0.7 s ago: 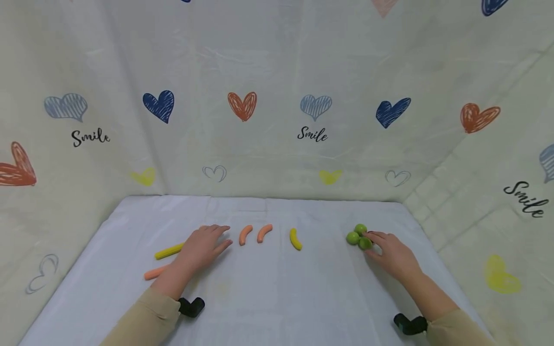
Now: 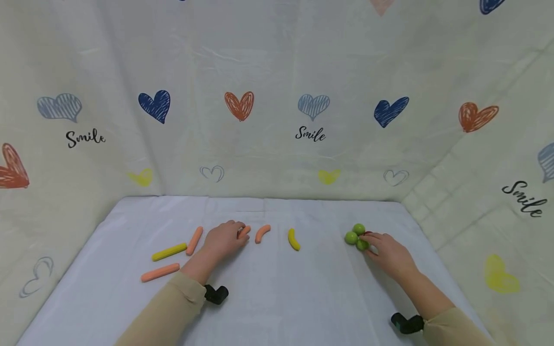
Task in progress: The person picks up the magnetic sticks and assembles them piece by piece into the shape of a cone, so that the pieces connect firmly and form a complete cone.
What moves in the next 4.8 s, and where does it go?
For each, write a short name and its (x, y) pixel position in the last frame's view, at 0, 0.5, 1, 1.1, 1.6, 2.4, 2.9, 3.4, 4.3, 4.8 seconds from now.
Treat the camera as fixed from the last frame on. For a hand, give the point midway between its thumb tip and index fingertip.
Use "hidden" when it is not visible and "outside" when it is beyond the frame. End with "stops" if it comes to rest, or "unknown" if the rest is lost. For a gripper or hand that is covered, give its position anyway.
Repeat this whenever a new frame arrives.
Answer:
pink curved magnetic stick: (243, 233) (244, 233) (245, 233) (245, 233) (242, 237) (240, 258) (246, 262) (249, 263) (247, 271) (244, 274)
green magnetic ball: (362, 244) (361, 244) (362, 246) (362, 246) (355, 246) (294, 256) (270, 260) (263, 261) (262, 260) (257, 262)
left hand: (252, 233) (253, 233) (254, 233) (254, 233) (249, 238) (250, 259) (256, 263) (260, 264) (257, 268) (254, 274)
right hand: (372, 248) (369, 248) (370, 250) (371, 250) (364, 250) (301, 258) (276, 263) (269, 262) (268, 261) (265, 262)

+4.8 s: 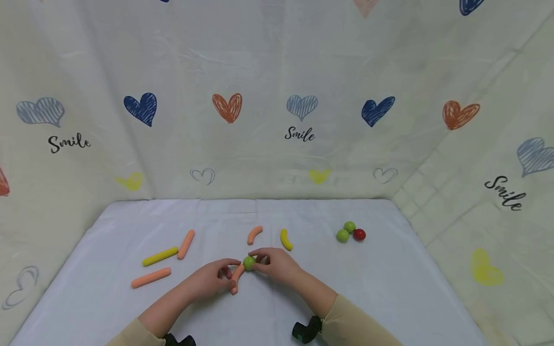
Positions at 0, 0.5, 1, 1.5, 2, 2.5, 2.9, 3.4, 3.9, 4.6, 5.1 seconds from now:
pink curved magnetic stick: (254, 233) (254, 233) (254, 233) (253, 233) (253, 233) (252, 234) (253, 237) (260, 245) (265, 254) stops
right hand: (257, 263) (263, 254) (266, 245) (263, 233) (260, 233) (259, 236) (260, 239) (266, 250) (271, 257) stops

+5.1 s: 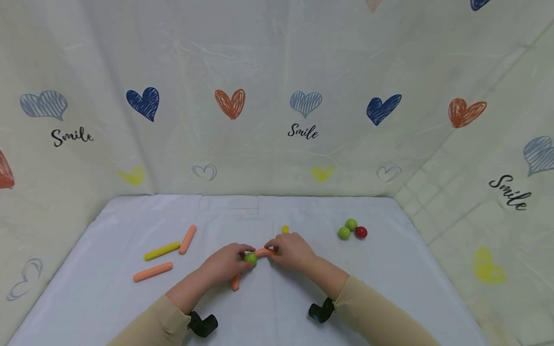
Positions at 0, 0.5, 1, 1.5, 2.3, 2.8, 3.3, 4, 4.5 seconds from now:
pink curved magnetic stick: (235, 281) (240, 284) (244, 293) (247, 299) (246, 297) (254, 301) stops
pink curved magnetic stick: (264, 253) (263, 253) (252, 255) (248, 258) (254, 257) (250, 260) stops
green magnetic ball: (250, 259) (249, 260) (242, 267) (241, 273) (242, 275) (244, 282) stops
left hand: (261, 261) (260, 262) (256, 265) (253, 269) (259, 257) (257, 264) stops
right hand: (271, 254) (270, 254) (261, 255) (257, 257) (269, 257) (264, 259) (263, 258) (285, 239) (330, 230)

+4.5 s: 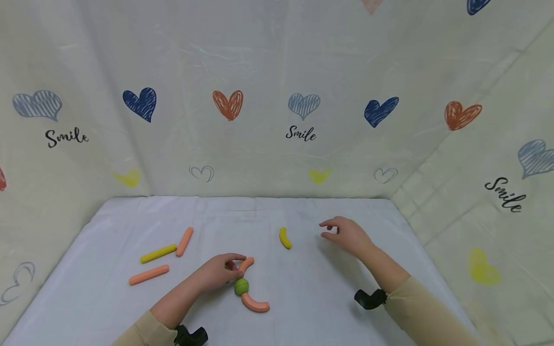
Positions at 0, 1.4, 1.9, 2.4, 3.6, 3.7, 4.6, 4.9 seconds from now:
green magnetic ball: hidden (341, 235) (335, 237) (320, 242) (263, 258) (262, 258) stops
right hand: (328, 232) (345, 239) (341, 242) (323, 244) (269, 259) (267, 259) stops

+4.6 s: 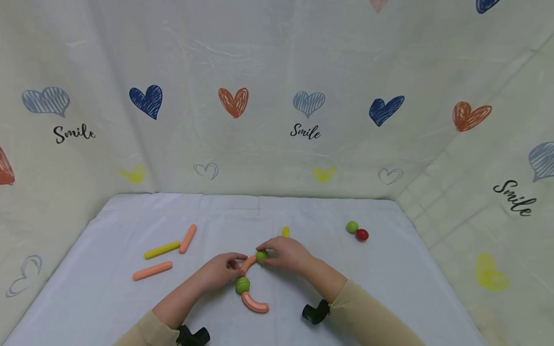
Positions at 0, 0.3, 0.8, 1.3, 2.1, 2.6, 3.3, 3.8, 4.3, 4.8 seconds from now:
yellow curved magnetic stick: (287, 233) (287, 233) (287, 233) (287, 233) (287, 233) (289, 239) (288, 240) (288, 243) (287, 244) (281, 252)
right hand: (267, 259) (265, 259) (264, 258) (282, 246) (300, 238) (294, 240) (295, 244) (294, 245) (294, 246) (288, 254)

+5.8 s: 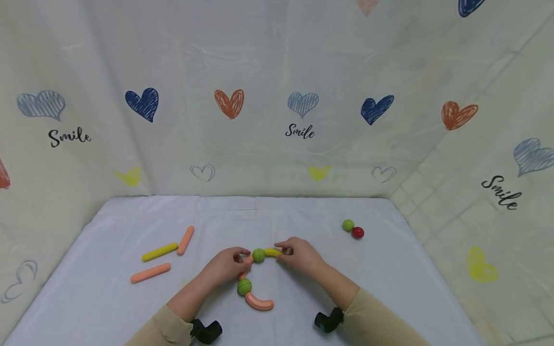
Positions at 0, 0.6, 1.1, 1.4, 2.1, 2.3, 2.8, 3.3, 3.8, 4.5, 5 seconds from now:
pink curved magnetic stick: (258, 305) (259, 305) (264, 306) (274, 300) (286, 285) stops
pink curved magnetic stick: (246, 264) (245, 270) (245, 272) (245, 276) stops
yellow curved magnetic stick: (274, 253) (277, 253) (276, 254) (271, 250) (260, 243) stops
green magnetic ball: (244, 286) (244, 287) (247, 291) (254, 292) (266, 286) stops
left hand: (258, 261) (271, 255) (273, 258) (269, 256) (263, 253) (263, 253) (265, 244) stops
right hand: (282, 255) (288, 260) (288, 259) (284, 253) (275, 243) (274, 243) (283, 236) (328, 223) (356, 218) (353, 224) (351, 223)

